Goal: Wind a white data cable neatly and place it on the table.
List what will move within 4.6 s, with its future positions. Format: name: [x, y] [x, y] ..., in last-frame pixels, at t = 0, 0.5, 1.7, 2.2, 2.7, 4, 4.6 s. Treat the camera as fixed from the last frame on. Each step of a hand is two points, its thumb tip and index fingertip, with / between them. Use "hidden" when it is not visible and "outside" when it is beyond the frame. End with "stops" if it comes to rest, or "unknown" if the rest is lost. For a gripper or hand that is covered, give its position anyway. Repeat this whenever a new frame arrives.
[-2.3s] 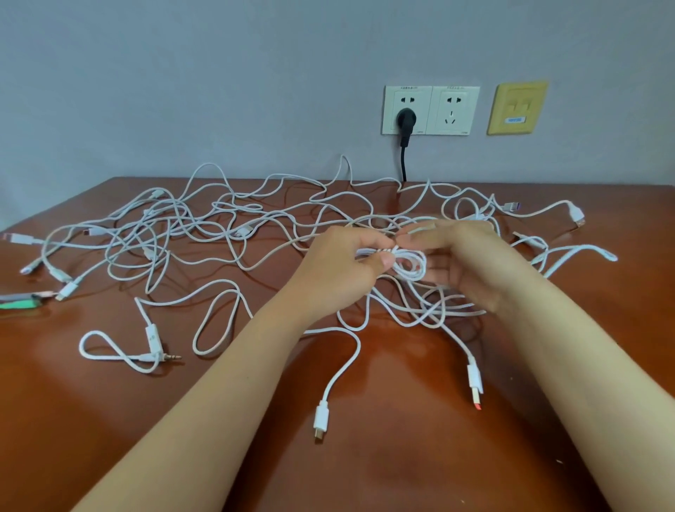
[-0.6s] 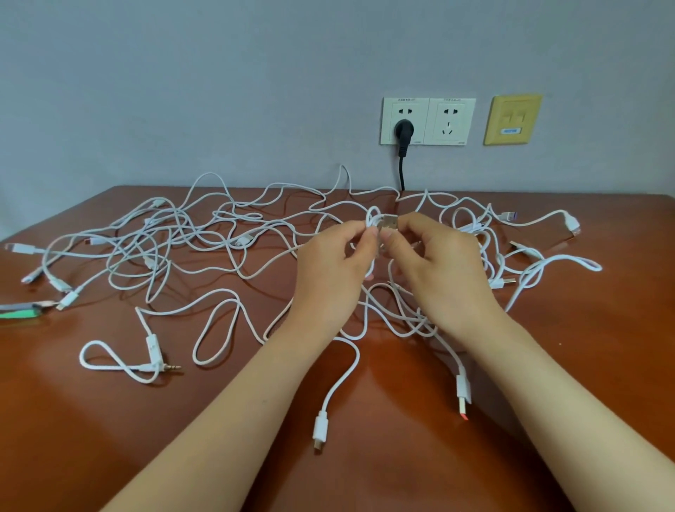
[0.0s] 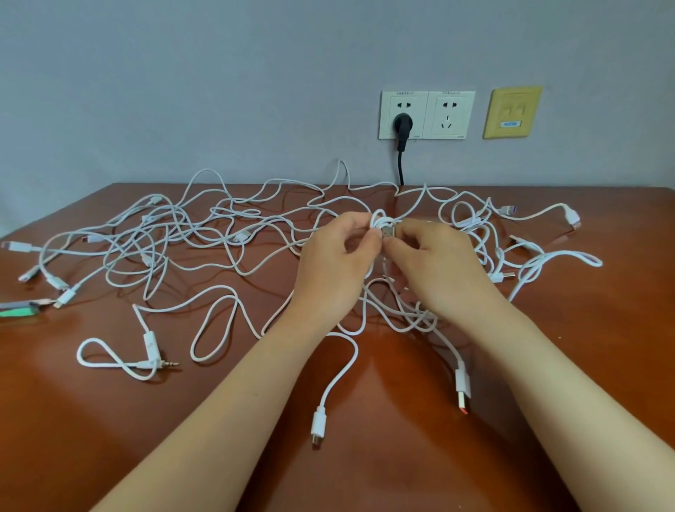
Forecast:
coiled white data cable: [379, 232] [390, 248] [374, 238] [396, 245] [377, 246] [273, 224] [92, 274]
left hand: [375, 229]/[388, 222] [387, 246]/[402, 245] [373, 228]/[378, 219] [390, 234]/[411, 204] [385, 230]/[375, 209] [266, 213]/[257, 198] [11, 263]/[37, 242]
right hand: [383, 231]/[397, 260] [387, 253]/[390, 254] [377, 245]/[364, 231] [401, 216]/[394, 224] [387, 226]/[379, 217] [283, 234]/[282, 225] [104, 275]/[87, 269]

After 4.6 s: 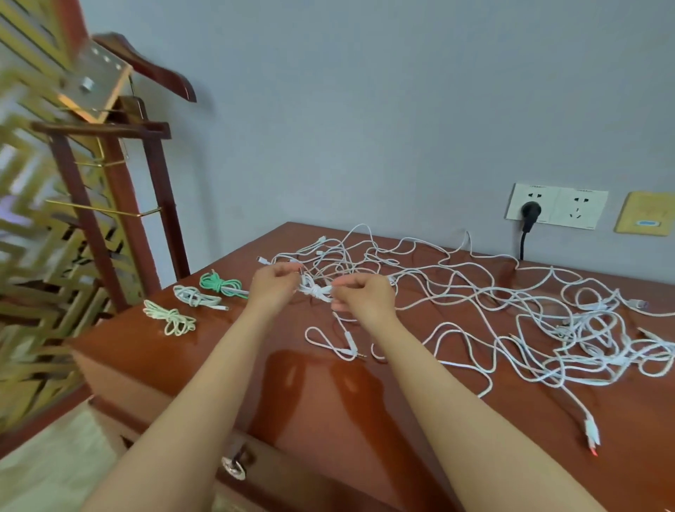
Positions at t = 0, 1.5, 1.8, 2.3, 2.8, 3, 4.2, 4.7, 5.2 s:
coiled white data cable: [315, 288] [262, 275] [248, 272] stops
white cable with audio jack: [406, 348] [406, 348] [406, 348] [395, 352] [453, 340] [466, 351] [460, 360] [471, 362] [479, 355]
left hand: [292, 274]/[301, 264] [258, 248]/[261, 245] [317, 293]/[318, 296] [357, 358]/[364, 354] [442, 308]/[440, 316] [461, 313]/[463, 323] [414, 279]/[421, 284] unknown
right hand: [337, 292]/[333, 286] [307, 257]/[292, 254] [337, 268]/[330, 271] [378, 347]/[350, 316] [437, 306]/[432, 308] [471, 312]/[458, 329] [454, 333]/[448, 329] [477, 311]/[485, 303] [480, 302]/[476, 307]

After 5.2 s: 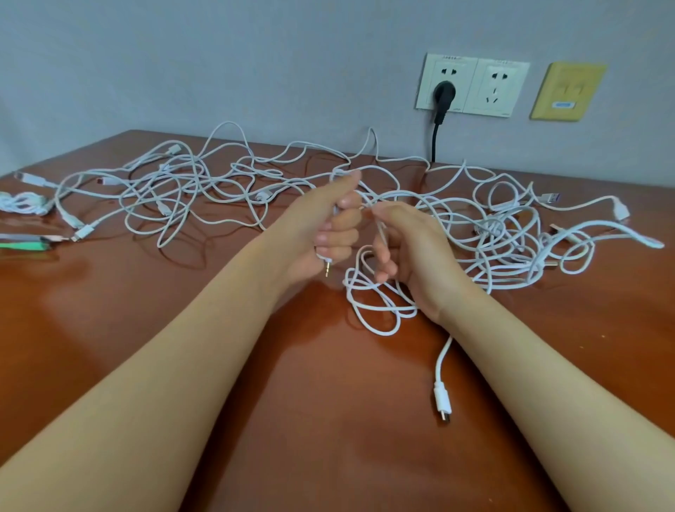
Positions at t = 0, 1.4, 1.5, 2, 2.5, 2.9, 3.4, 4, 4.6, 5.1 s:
white cable with audio jack: [371, 283] [383, 279] [382, 278] [340, 217] [318, 231] [302, 253] [352, 269] [355, 253] [340, 222] [342, 222]
left hand: [360, 173]/[347, 209] [370, 190]/[376, 227] [361, 186]/[376, 219] [298, 169]/[316, 191] [282, 194]/[274, 188] [270, 171]/[288, 184] [382, 185]/[367, 253] [377, 196]/[359, 234] [340, 174]/[334, 209] [347, 177]/[354, 213]
right hand: [368, 208]/[362, 216] [366, 220]/[366, 244] [364, 224]/[358, 239] [353, 212]/[368, 247] [346, 231]/[351, 239] [328, 248]/[330, 250] [360, 225]/[355, 226] [375, 204]/[371, 224] [364, 219]/[359, 227] [353, 230]/[342, 235]

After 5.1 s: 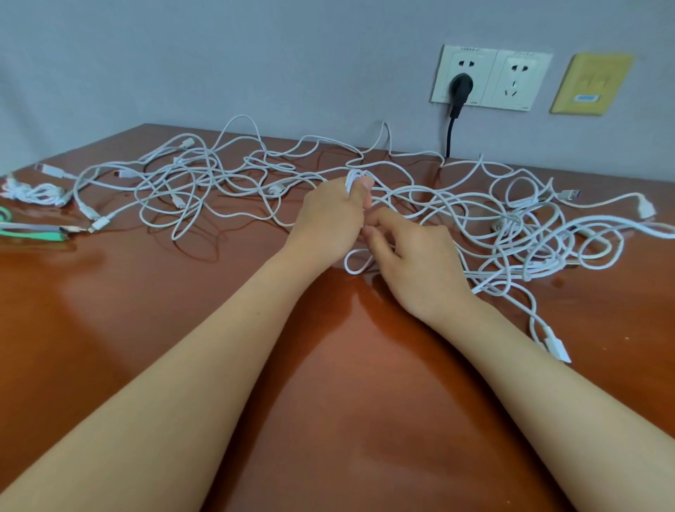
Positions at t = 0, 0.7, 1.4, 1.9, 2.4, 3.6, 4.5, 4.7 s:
white cable with audio jack: [356, 216] [313, 216] [350, 233] [351, 235] [346, 225] [310, 204] [305, 210] [313, 215]
left hand: [362, 170]/[369, 207] [270, 161]/[284, 171] [344, 156]/[367, 216] [379, 163]/[362, 228] [381, 173]/[360, 234] [299, 147]/[315, 179] [304, 139]/[316, 172] [323, 148]/[331, 186]
right hand: [368, 224]/[356, 230] [359, 222]/[358, 234] [345, 237]/[357, 229] [333, 237]/[372, 232] [383, 208]/[376, 221] [367, 226]/[370, 245] [367, 229]/[353, 224] [356, 231]/[344, 226]

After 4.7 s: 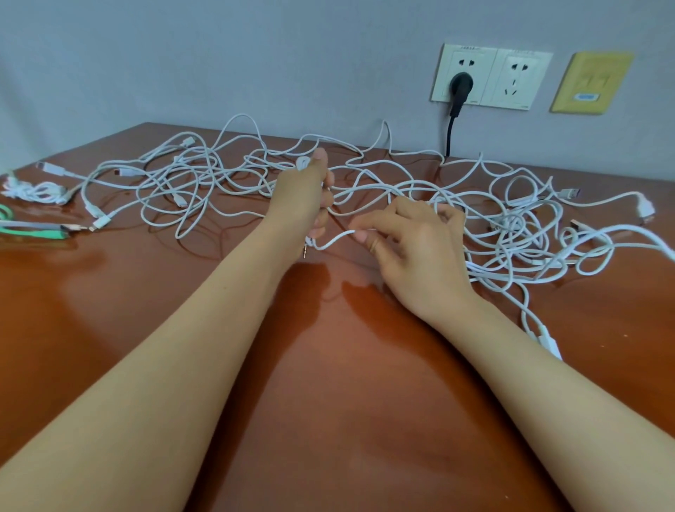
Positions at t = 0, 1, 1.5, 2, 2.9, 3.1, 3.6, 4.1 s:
white cable with audio jack: [313, 213] [333, 214] [355, 228] [355, 221] [338, 209] [341, 207] [356, 212] [346, 214]
right hand: [356, 229]/[344, 224] [371, 216]/[375, 225] [389, 203]/[387, 219] [388, 200]/[383, 217] [388, 217]/[380, 213] [383, 213]/[375, 220] [373, 215]/[369, 228] [377, 218]/[376, 223]

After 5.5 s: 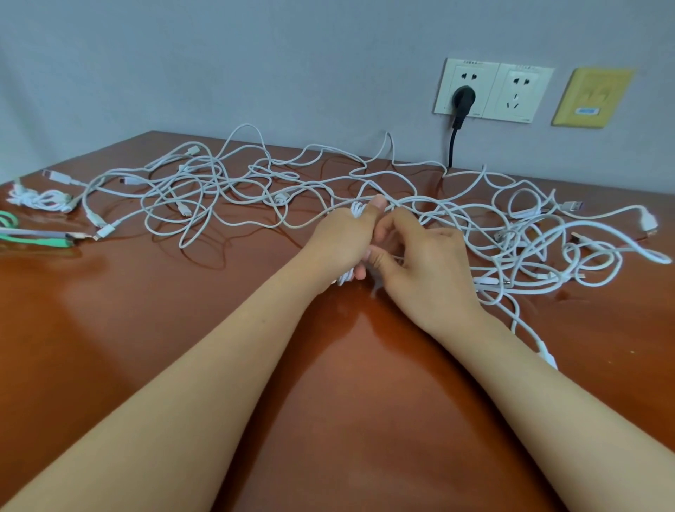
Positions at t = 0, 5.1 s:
white cable with audio jack: [352, 240] [371, 209]
left hand: [383, 192]/[373, 241] [360, 198]/[358, 193]
right hand: [361, 247]/[373, 240] [366, 234]/[369, 254]

